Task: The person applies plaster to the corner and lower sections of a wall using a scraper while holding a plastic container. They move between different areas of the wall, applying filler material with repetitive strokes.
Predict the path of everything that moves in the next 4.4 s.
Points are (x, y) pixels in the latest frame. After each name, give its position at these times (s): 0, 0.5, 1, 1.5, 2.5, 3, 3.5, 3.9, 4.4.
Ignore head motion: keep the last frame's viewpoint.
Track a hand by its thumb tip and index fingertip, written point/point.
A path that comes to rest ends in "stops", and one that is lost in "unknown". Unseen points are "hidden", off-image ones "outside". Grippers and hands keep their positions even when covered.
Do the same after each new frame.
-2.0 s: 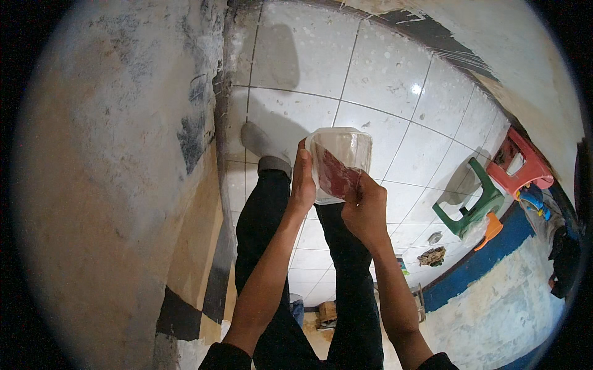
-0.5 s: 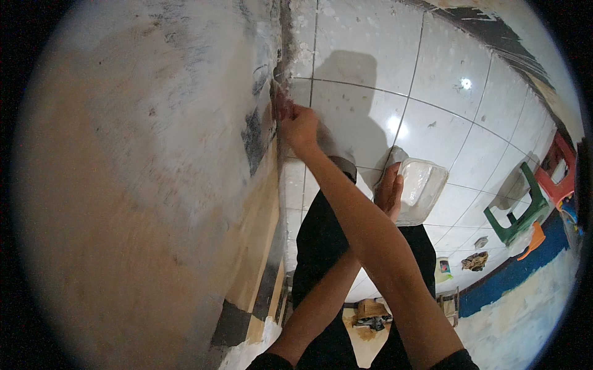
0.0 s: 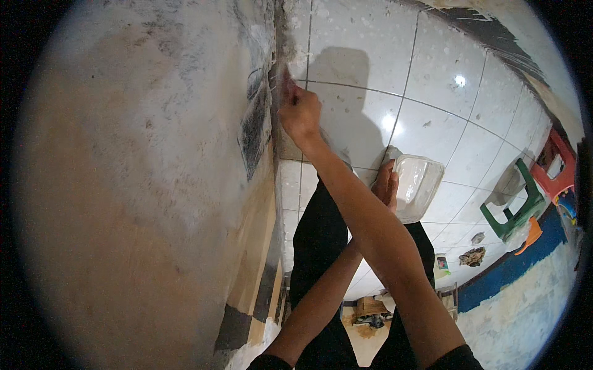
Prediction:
clear plastic plaster container: (416, 187) (409, 182) (399, 185) (396, 186) (405, 183) (406, 186) (407, 186) (396, 189) (392, 191)
red plastic scraper: (288, 86) (282, 74) (272, 127) (259, 144) (252, 113) (251, 114) (266, 96) (274, 121) (271, 148)
left hand: (395, 175)/(393, 162) (386, 170)/(384, 156) (380, 172)/(379, 161) (373, 172)/(373, 161) (378, 170)/(380, 158) (384, 171)/(385, 161) (385, 174)/(384, 163) (375, 177)/(375, 164) (369, 178)/(370, 167)
right hand: (283, 105)/(282, 102) (281, 91)/(282, 90) (277, 135)/(277, 137) (271, 142)/(261, 138) (264, 143)/(260, 137) (256, 152)/(252, 131) (272, 114)/(272, 116) (278, 150)/(270, 133) (285, 165)/(273, 154)

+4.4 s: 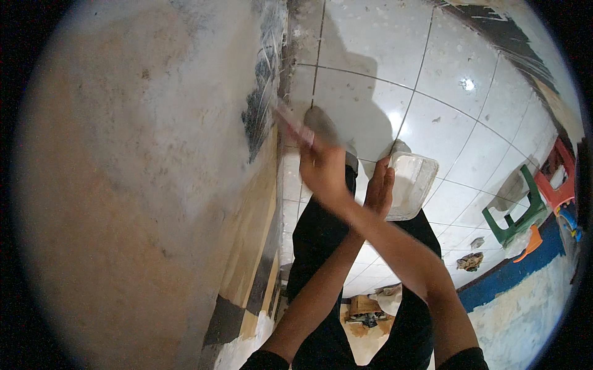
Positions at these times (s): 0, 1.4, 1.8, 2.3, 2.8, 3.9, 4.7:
clear plastic plaster container: (411, 185) (426, 190) (401, 200) (371, 228) (360, 236) (364, 235) (378, 222)
red plastic scraper: (292, 124) (271, 111) (307, 113) (292, 184) (279, 209) (280, 197) (266, 97)
left hand: (389, 169)/(390, 158) (407, 176)/(408, 163) (384, 208)/(382, 196) (348, 221)/(351, 210) (342, 227)/(348, 213) (346, 225)/(352, 212) (353, 225)/(359, 215)
right hand: (305, 143)/(293, 130) (279, 146)/(274, 130) (306, 124)/(304, 122) (291, 195)/(290, 195) (285, 216)/(284, 215) (284, 212)/(284, 214) (277, 131)/(273, 116)

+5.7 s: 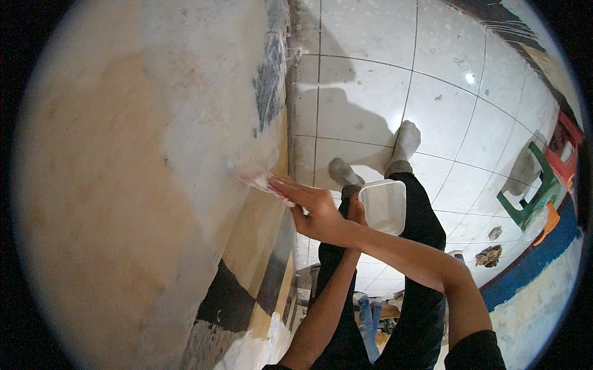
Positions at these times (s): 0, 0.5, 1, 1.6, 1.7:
clear plastic plaster container: (383, 207) (386, 220) (384, 215) (387, 224) (387, 225)
red plastic scraper: (261, 181) (293, 59) (310, 51) (311, 89) (305, 93)
left hand: (358, 206)/(359, 193) (365, 211)/(369, 200) (361, 208)/(368, 198) (368, 210)/(374, 201) (369, 210)/(374, 202)
right hand: (294, 190)/(276, 172) (299, 79)/(297, 77) (308, 57)/(310, 64) (311, 103)/(314, 106) (305, 108)/(309, 112)

